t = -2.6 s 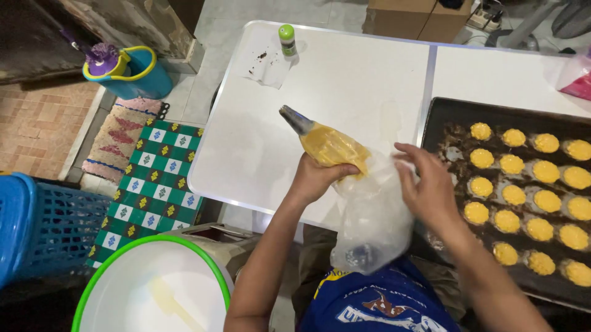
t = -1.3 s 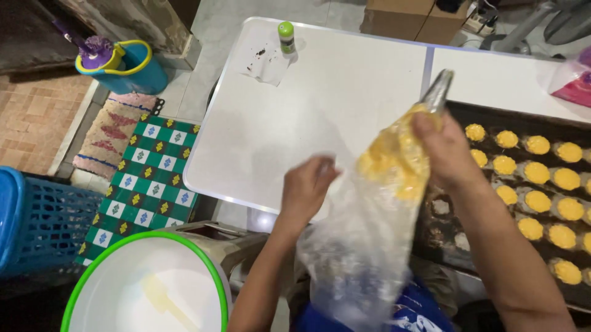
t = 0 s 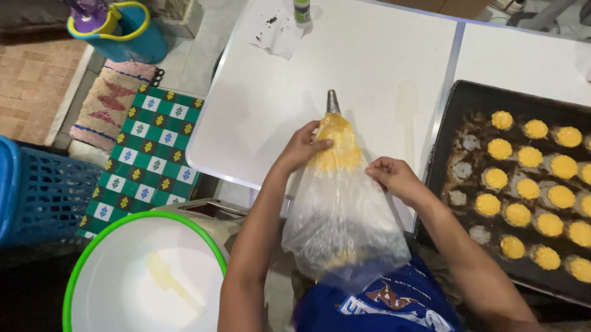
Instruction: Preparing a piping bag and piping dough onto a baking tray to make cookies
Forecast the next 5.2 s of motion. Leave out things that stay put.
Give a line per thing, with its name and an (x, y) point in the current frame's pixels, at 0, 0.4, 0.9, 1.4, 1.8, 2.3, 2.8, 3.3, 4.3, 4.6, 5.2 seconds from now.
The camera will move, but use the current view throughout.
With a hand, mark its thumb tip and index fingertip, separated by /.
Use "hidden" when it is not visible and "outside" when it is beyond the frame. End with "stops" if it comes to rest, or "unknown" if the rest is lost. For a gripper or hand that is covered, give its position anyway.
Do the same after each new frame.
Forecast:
clear piping bag with yellow dough and metal nozzle: (340, 184) (341, 168) (343, 166) (348, 160) (349, 163) (352, 160) (349, 160) (348, 158) (334, 156) stops
translucent white plastic spatula: (408, 118) (408, 118) (408, 118) (408, 118) (364, 149) (362, 152) (362, 133) (368, 130) (377, 152) (369, 125) (375, 129)
left hand: (333, 143)/(328, 125) (345, 133)/(337, 113) (359, 188)/(361, 156) (343, 189)/(342, 186) (343, 206)/(349, 190) (345, 208)/(352, 193) (346, 208)/(352, 194) (345, 208)/(351, 195) (348, 201)/(353, 191) (352, 214)/(359, 202) (353, 215)/(358, 206)
right hand: (370, 169)/(367, 168) (363, 163)/(376, 149) (376, 162)/(373, 156) (389, 110)/(405, 96) (334, 147)/(330, 139) (337, 143)/(334, 137) (339, 133)/(339, 129) (346, 130)/(348, 125) (350, 153)/(354, 146) (346, 126)/(352, 124) (348, 131)/(356, 130)

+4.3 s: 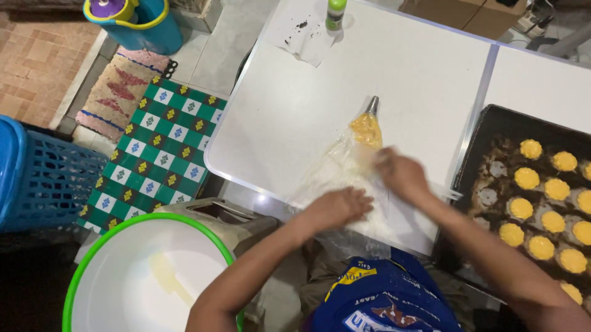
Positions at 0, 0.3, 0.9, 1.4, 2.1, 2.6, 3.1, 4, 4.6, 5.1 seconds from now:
clear piping bag with yellow dough and metal nozzle: (356, 173) (356, 172) (352, 173) (353, 173) (353, 172) (353, 171) (353, 174) (358, 181) (375, 199) (524, 207)
translucent white plastic spatula: (408, 178) (398, 148) (404, 153) (411, 151) (401, 179) (400, 176) (414, 162) (431, 138) stops
left hand: (367, 221)/(372, 212) (368, 234)/(375, 223) (368, 235)/(374, 226) (368, 236)/(374, 227) (369, 238)/(376, 228) (370, 237)/(376, 228) (366, 236)/(374, 228) (376, 142)/(360, 127) (368, 115)/(364, 117) (497, 176)/(475, 159)
right hand: (375, 174)/(378, 167) (371, 145)/(376, 143) (373, 150)/(381, 150) (382, 149)/(390, 149) (370, 184)/(374, 180) (367, 181)/(374, 177) (381, 157)/(390, 156) (379, 179)/(392, 162) (409, 192)/(414, 172) (571, 199)/(533, 176)

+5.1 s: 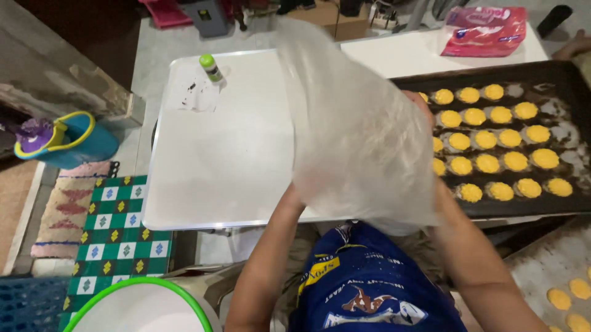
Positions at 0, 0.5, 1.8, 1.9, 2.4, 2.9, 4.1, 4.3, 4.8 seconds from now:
clear piping bag with yellow dough and metal nozzle: (360, 134) (386, 101) (494, 198) (491, 199) (484, 195) (473, 196) (473, 195) (474, 194) (515, 201)
left hand: (318, 119)/(318, 117) (372, 74)/(373, 59) (570, 231)/(573, 262) (566, 224)/(570, 250) (530, 214)/(532, 230) (518, 209)/(522, 224) (516, 207)/(519, 220) (516, 207)/(519, 221) (365, 151)/(350, 141)
right hand: (383, 114)/(357, 111) (395, 115)/(378, 121) (465, 177)/(459, 177) (469, 190)/(466, 182) (450, 167)/(438, 184) (436, 171)/(429, 190) (438, 168)/(433, 185) (437, 169)/(435, 180) (491, 169)/(487, 176)

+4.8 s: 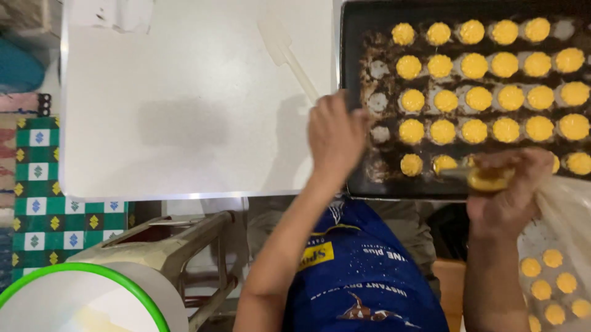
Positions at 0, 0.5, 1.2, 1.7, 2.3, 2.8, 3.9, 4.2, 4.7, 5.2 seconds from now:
clear piping bag with yellow dough and metal nozzle: (549, 198) (583, 232) outside outside outside outside outside outside outside outside
translucent white plastic spatula: (291, 63) (263, 68) (309, 81) stops
black baking tray with piped cookies: (477, 97) (477, 97) (488, 99) (466, 100) (492, 100) stops
left hand: (361, 110)/(342, 94) (276, 99)/(277, 96) (346, 124)/(338, 111) (334, 126)/(327, 106) outside outside outside (480, 133)/(481, 111) (290, 144)/(276, 141) (292, 146)/(282, 139)
right hand: (528, 153)/(519, 159) (588, 203)/(553, 206) outside outside outside outside outside outside outside outside

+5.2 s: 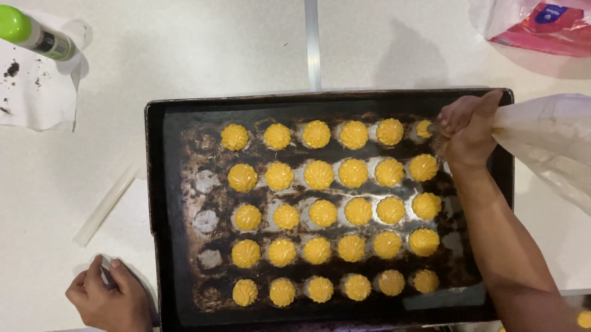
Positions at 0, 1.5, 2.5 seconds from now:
clear piping bag with yellow dough and metal nozzle: (531, 129) (535, 106) (525, 94)
right hand: (501, 96)/(460, 129) (501, 78)/(482, 88) (476, 79)/(461, 96)

